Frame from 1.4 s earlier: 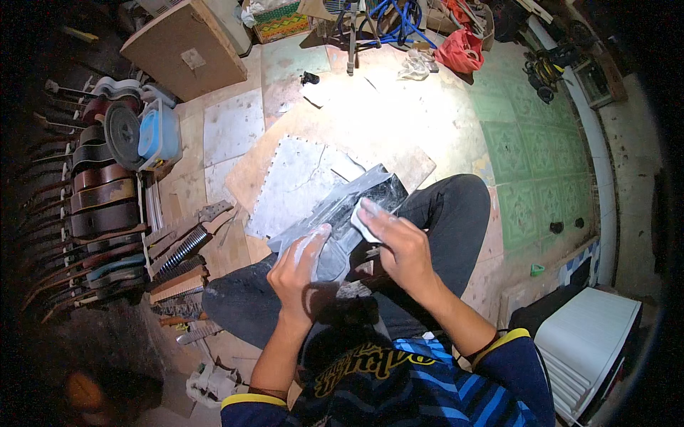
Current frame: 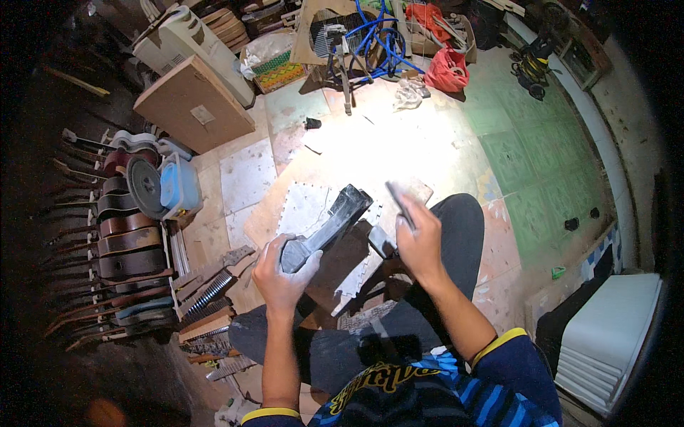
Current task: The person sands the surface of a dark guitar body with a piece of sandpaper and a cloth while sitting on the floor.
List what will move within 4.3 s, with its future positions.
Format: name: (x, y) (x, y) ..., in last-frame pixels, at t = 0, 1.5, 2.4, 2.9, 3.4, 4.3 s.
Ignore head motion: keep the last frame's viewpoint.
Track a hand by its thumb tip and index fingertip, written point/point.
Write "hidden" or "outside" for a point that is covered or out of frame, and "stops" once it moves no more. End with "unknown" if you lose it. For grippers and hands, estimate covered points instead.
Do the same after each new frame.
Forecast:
dark guitar body: (333, 233) (299, 218) (320, 207) (329, 207) (325, 209) (327, 217)
gray folded sandpaper: (401, 204) (312, 235) (296, 219) (314, 207) (314, 209) (312, 258)
left hand: (312, 252)/(291, 235) (248, 214)/(254, 201) (278, 210)/(283, 197) (283, 213)/(290, 203) stops
right hand: (405, 218)/(398, 189) (318, 254)/(307, 232) (311, 248)/(291, 214) (329, 236)/(306, 208) (328, 235)/(307, 200) (331, 274)/(308, 237)

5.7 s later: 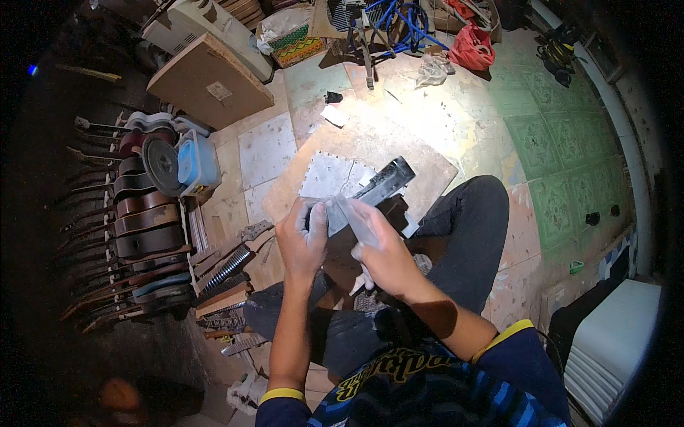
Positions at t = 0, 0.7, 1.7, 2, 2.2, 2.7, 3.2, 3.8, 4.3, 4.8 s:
gray folded sandpaper: (354, 221) (346, 215) (355, 245) (349, 235) (335, 221) (403, 229) (373, 223) (369, 220) (370, 214) (364, 218)
left hand: (317, 203)/(319, 205) (320, 209)/(317, 213) (319, 222)/(317, 223) (321, 224)/(316, 227) (315, 216)/(314, 223) (301, 201)/(304, 196) (347, 221)/(340, 211) (346, 220)/(343, 212) (342, 218)/(341, 209) (327, 215)/(329, 216)
right hand: (359, 249)/(352, 206) (350, 247)/(345, 195) (360, 269)/(352, 221) (358, 265)/(338, 220) (352, 257)/(333, 214) (403, 252)/(399, 230) (379, 234)/(367, 225) (356, 227)/(359, 211) (358, 220)/(359, 220) (356, 222)/(360, 218)

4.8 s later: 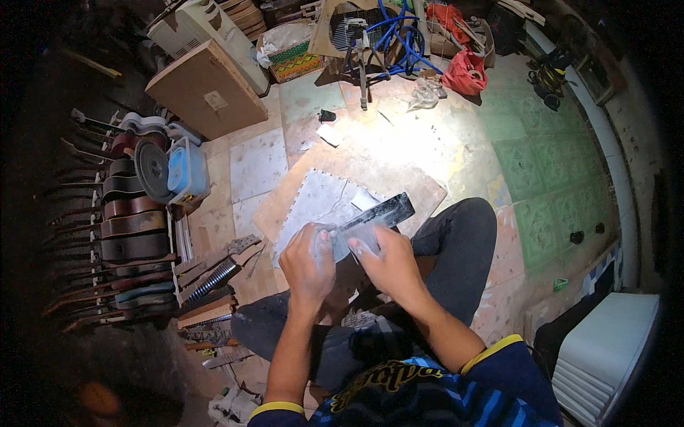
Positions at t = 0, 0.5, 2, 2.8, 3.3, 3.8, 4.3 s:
dark guitar body: (355, 227) (358, 224) (355, 230) (357, 225) (337, 200) (325, 197) (328, 203)
gray folded sandpaper: (359, 236) (356, 236) (372, 265) (347, 278) (382, 253) (370, 259) (367, 264)
left hand: (323, 232)/(324, 234) (320, 230)/(320, 234) (312, 229)/(315, 232) (312, 225)/(312, 226) (328, 199)/(296, 171) (270, 159)/(273, 158) (282, 164)/(280, 163)
right hand: (351, 240)/(355, 236) (350, 241)/(354, 236) (366, 267)/(368, 256) (343, 288)/(340, 232) (373, 259)/(381, 239) (362, 263)/(369, 248) (357, 269)/(365, 255)

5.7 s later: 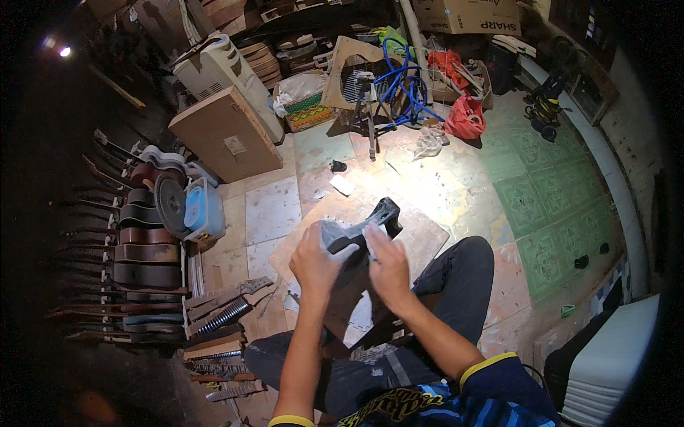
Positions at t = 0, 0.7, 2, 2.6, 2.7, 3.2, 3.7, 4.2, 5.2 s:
dark guitar body: (353, 241) (363, 240) (369, 260) (368, 259) (370, 260) (373, 260) (375, 263) (373, 263) (367, 256)
gray folded sandpaper: (374, 237) (385, 230) (386, 267) (414, 239) (411, 239) (403, 246) (408, 266) (408, 261) (398, 250)
left hand: (353, 245)/(323, 226) (363, 251)/(338, 233) (373, 278)/(355, 253) (378, 272)/(354, 253) (378, 270)/(354, 252) (385, 271)/(362, 253) (386, 288)/(369, 267) (383, 288)/(363, 271) (372, 268)/(359, 245)
right hand: (378, 257)/(368, 230) (393, 252)/(379, 222) (398, 282)/(379, 256) (422, 263)/(406, 237) (422, 260)/(407, 232) (420, 260)/(402, 233) (420, 279)/(407, 255) (417, 280)/(403, 253) (405, 266)/(400, 244)

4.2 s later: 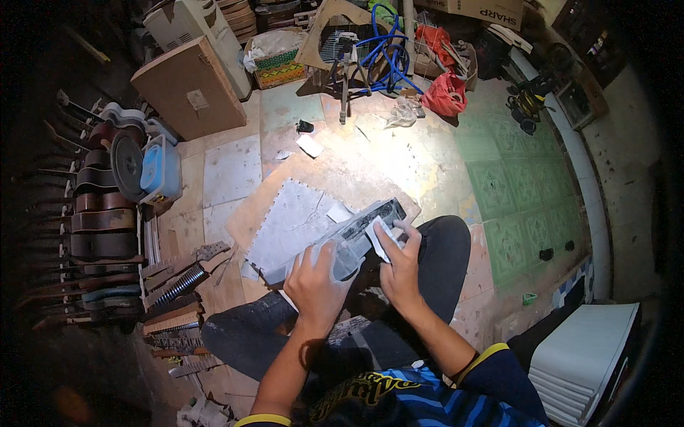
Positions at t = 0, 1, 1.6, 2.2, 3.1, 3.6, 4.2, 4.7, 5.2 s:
dark guitar body: (344, 237) (338, 229) (355, 222) (360, 221) (357, 225) (356, 216) (360, 214) (303, 229) (296, 218)
gray folded sandpaper: (382, 237) (372, 224) (372, 226) (374, 237) (368, 224) (401, 245) (383, 212) (394, 195) (389, 188)
left hand: (354, 265)/(333, 246) (342, 243)/(329, 216) (346, 228)/(344, 229) (347, 232)/(346, 231) (344, 234)/(343, 234) (348, 229)/(339, 223) (344, 222)/(346, 221) (345, 212)/(345, 213) (337, 195)/(337, 197)
right hand: (390, 258)/(377, 228) (379, 243)/(375, 218) (374, 247)/(376, 210) (374, 260)/(378, 221) (374, 252)/(378, 214) (397, 263)/(397, 228) (390, 243)/(379, 207) (396, 224)/(385, 189) (387, 222)/(382, 180)

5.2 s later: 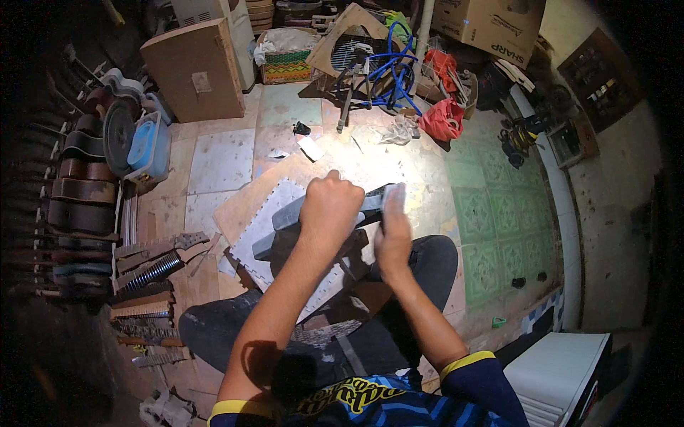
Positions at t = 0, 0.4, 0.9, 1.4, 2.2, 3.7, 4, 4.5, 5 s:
dark guitar body: (297, 216) (295, 211) (296, 215) (295, 218) (297, 223) (295, 223) (296, 222) (301, 235) (319, 249)
gray folded sandpaper: (390, 200) (382, 202) (381, 203) (383, 204) (389, 201) (371, 214) (426, 202) (417, 241) (411, 247)
left hand: (342, 200)/(341, 201) (341, 198)/(340, 199) (342, 204)/(341, 205) (344, 205)/(343, 206) (346, 209)/(345, 209) (344, 206)/(343, 208) (344, 205)/(344, 207) (351, 224)/(351, 224) (361, 253)/(361, 252)
right hand: (383, 232)/(386, 191) (383, 232)/(381, 194) (390, 231)/(379, 199) (395, 232)/(386, 196) (399, 233)/(388, 196) (391, 236)/(380, 201) (426, 201)/(424, 184) (417, 237)/(414, 232) (403, 243)/(408, 244)

